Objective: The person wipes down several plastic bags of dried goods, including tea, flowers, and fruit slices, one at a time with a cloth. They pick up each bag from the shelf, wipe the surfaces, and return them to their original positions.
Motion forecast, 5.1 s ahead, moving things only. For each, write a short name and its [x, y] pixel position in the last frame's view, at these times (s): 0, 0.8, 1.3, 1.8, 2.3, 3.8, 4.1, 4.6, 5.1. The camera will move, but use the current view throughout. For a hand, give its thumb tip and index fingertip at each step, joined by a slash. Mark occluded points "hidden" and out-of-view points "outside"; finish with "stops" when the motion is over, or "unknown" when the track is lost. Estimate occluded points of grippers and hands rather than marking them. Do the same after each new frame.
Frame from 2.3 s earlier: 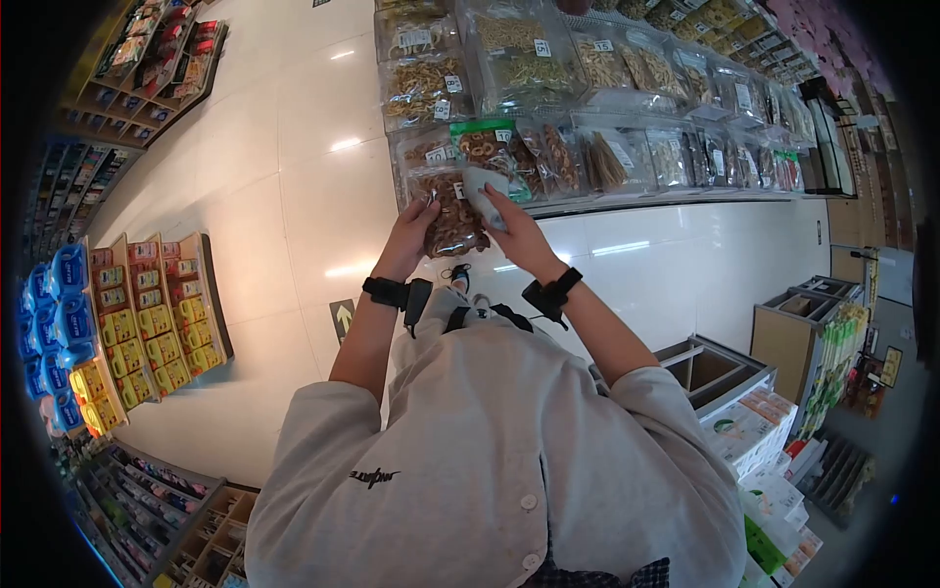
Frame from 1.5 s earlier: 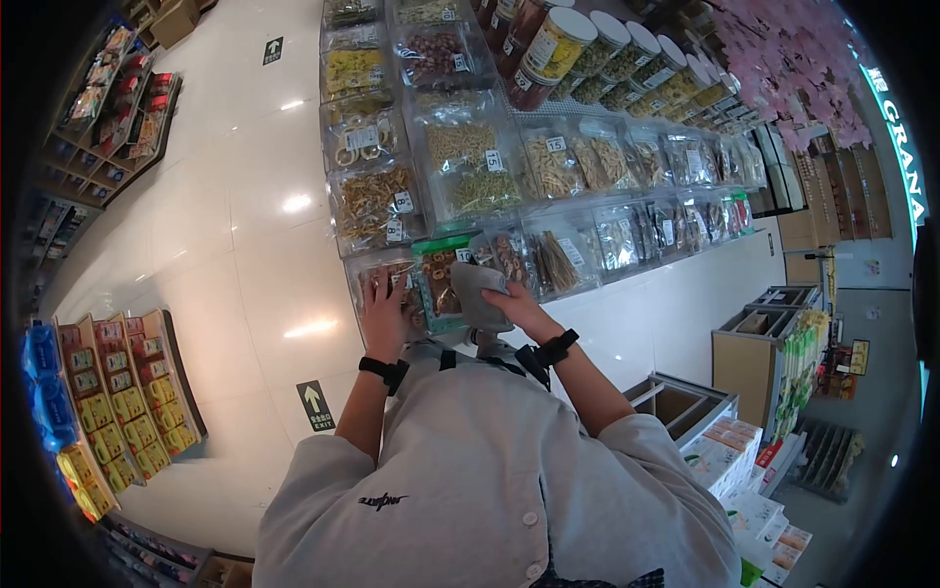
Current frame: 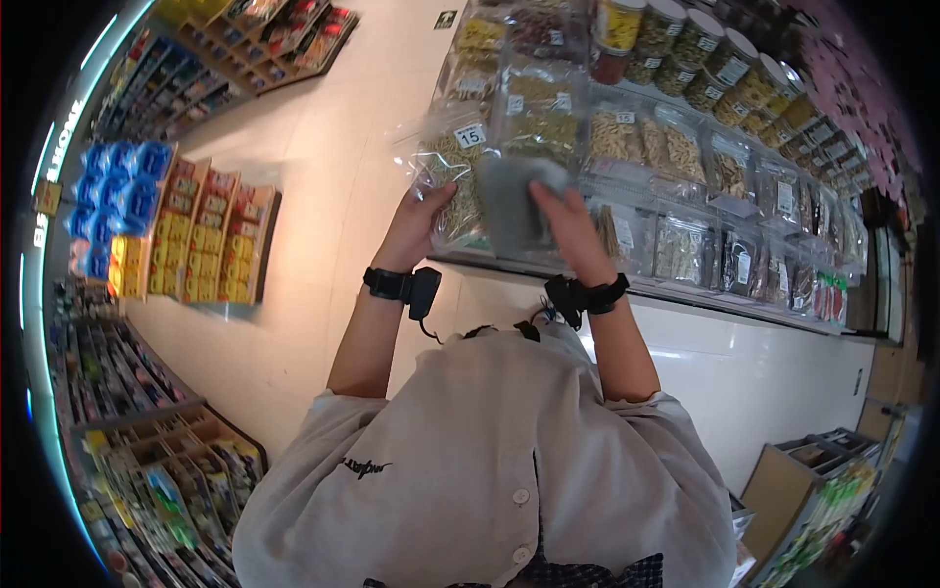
light blue-gray cloth: [517, 203] [391, 312] [394, 352] [369, 361] [370, 325] [389, 355] [403, 319] [409, 316] [461, 316]
bag of pale green dried herbs: [452, 173] [385, 260] [389, 275] [368, 277] [349, 287] [366, 296] [388, 275] [386, 271] [450, 280]
left hand: [450, 188]/[450, 170] [410, 338]/[393, 299] [346, 331]/[367, 307] [307, 319]/[332, 288] [300, 321]/[320, 296] [317, 318]/[342, 296] [350, 318]/[376, 294] [342, 307]/[374, 284] [433, 349]/[414, 299]
right hand: [537, 182]/[532, 175] [404, 353]/[354, 318] [407, 389]/[364, 359] [390, 398]/[345, 372] [395, 365]/[343, 334] [421, 384]/[380, 352] [404, 349]/[371, 311] [419, 342]/[380, 308] [445, 304]/[453, 285]

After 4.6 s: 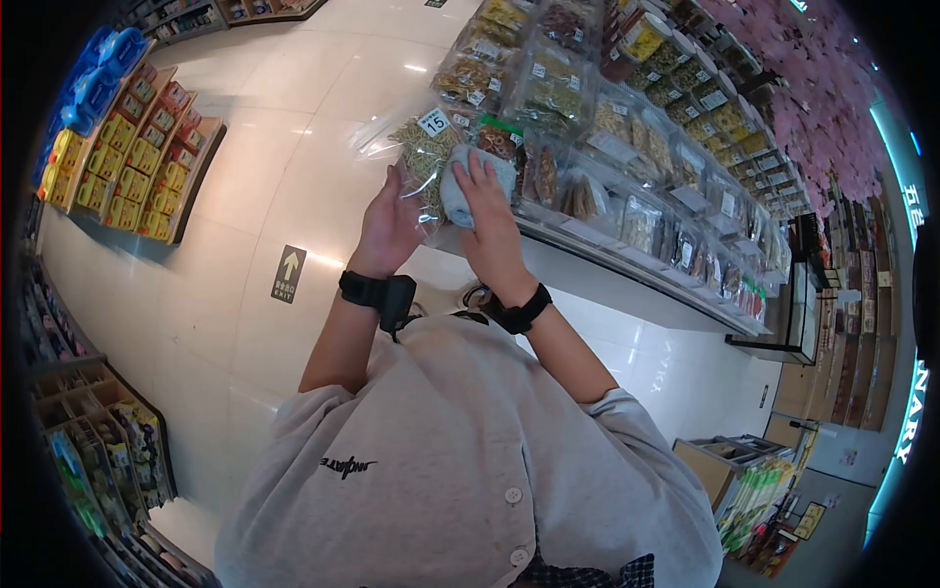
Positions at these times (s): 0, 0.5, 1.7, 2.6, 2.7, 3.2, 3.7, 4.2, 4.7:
light blue-gray cloth: [477, 185] [503, 210] [458, 160] [468, 177] [456, 193] [441, 158] [460, 188] [507, 156] [591, 169]
bag of pale green dried herbs: [423, 159] [478, 185] hidden hidden [432, 154] [409, 140] [444, 133] [477, 120] [609, 128]
left hand: [394, 165]/[429, 156] [477, 235]/[464, 182] [394, 154]/[437, 149] [421, 161]/[460, 160] [401, 156]/[438, 158] [392, 151]/[433, 145] [414, 146]/[445, 144] [461, 130]/[491, 133] [606, 124]/[596, 106]
right hand: [471, 221]/[453, 168] [499, 191]/[495, 182] [445, 208]/[422, 153] [451, 220]/[437, 168] [454, 251]/[419, 201] [430, 207]/[415, 156] [458, 234]/[422, 190] [487, 198]/[480, 148] [610, 141]/[596, 136]

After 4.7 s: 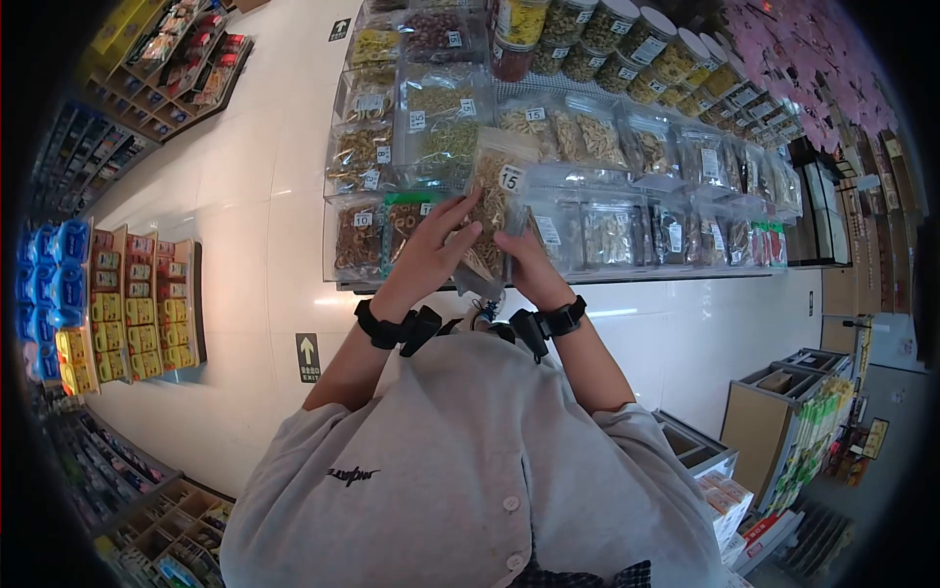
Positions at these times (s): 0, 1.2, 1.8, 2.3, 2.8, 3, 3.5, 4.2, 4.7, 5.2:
light blue-gray cloth: [485, 275] [515, 272] [560, 287] [602, 292] [629, 297] [649, 273] [687, 268] [620, 308] [555, 326] [599, 263]
bag of pale green dried herbs: [496, 198] [446, 124] stops
clear bag of dried root sticks: [549, 234] [549, 234] [549, 234] [540, 235] [549, 243] [577, 271] [607, 276] hidden hidden [540, 314]
left hand: [474, 224]/[464, 185] [436, 151]/[427, 127] [511, 258]/[507, 243] [536, 228]/[526, 230] [549, 248]/[543, 246] [588, 284]/[584, 271] [629, 300]/[620, 255] [554, 337]/[528, 300] [508, 351]/[479, 314] [557, 338]/[543, 294]
right hand: [494, 234]/[486, 213] [529, 265]/[524, 258] [571, 288]/[563, 283] [611, 295]/[602, 287] [638, 294]/[628, 287] [654, 285]/[645, 275] [674, 304]/[684, 266] [599, 365]/[618, 332] [553, 372]/[548, 363] [596, 303]/[598, 264]

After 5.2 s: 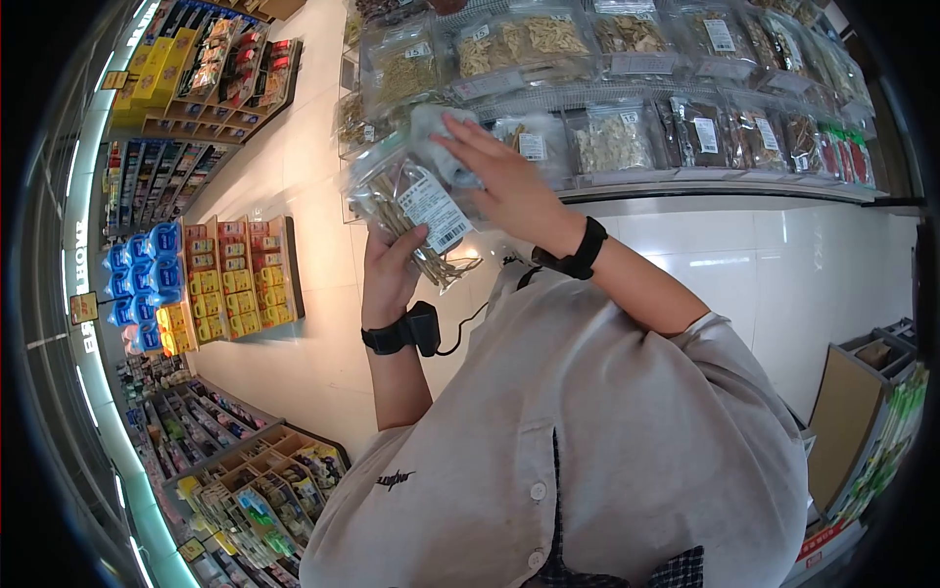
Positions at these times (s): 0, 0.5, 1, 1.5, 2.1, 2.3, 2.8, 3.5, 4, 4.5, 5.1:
light blue-gray cloth: [445, 144] [444, 185] [489, 179] [448, 180] [429, 250] [439, 229] [396, 276] [422, 303] [469, 276] [508, 289] [517, 310]
clear bag of dried root sticks: [419, 210] [387, 155] [414, 180] [402, 128] [356, 234] [356, 249] [380, 269] [392, 298] [441, 280] [466, 298] [468, 245]
left hand: [422, 230]/[409, 189] [366, 188]/[410, 158] [350, 188]/[386, 144] [385, 181]/[421, 153] [331, 259]/[342, 231] [330, 267]/[339, 238] [352, 298]/[364, 265] [361, 310]/[375, 285] [457, 303]/[470, 276] [477, 306]/[490, 269] [447, 283]/[485, 253]
right hand: [466, 189]/[437, 145] [457, 249]/[413, 228] [532, 227]/[470, 187] [451, 240]/[405, 210] [456, 295]/[412, 285] [435, 248]/[409, 212] [378, 294]/[383, 264] [418, 312]/[424, 289] [445, 315]/[434, 272] [502, 325]/[487, 276] [515, 359]/[483, 333]

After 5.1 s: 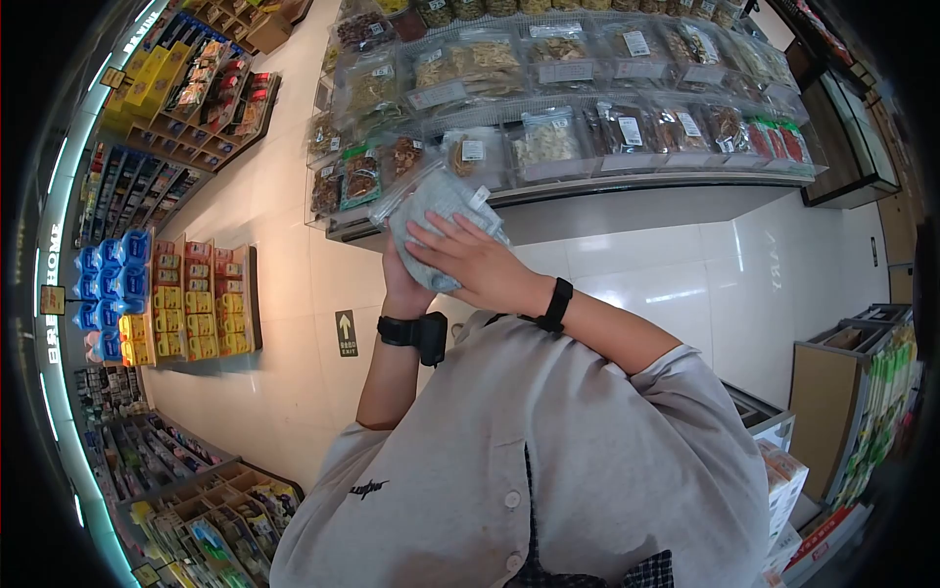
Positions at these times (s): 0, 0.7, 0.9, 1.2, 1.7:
light blue-gray cloth: [444, 228] [480, 244] [528, 226] [451, 230] [427, 261]
clear bag of dried root sticks: [407, 191] [383, 211] [384, 221] [407, 227] [352, 242]
left hand: [387, 217]/[421, 199] [337, 224]/[367, 192] [328, 228]/[353, 196] [371, 230]/[406, 199] [316, 260]/[341, 229]
right hand: [445, 283]/[413, 245] [512, 290]/[463, 269] [529, 224]/[520, 199] [456, 265]/[437, 215] [453, 304]/[411, 282]

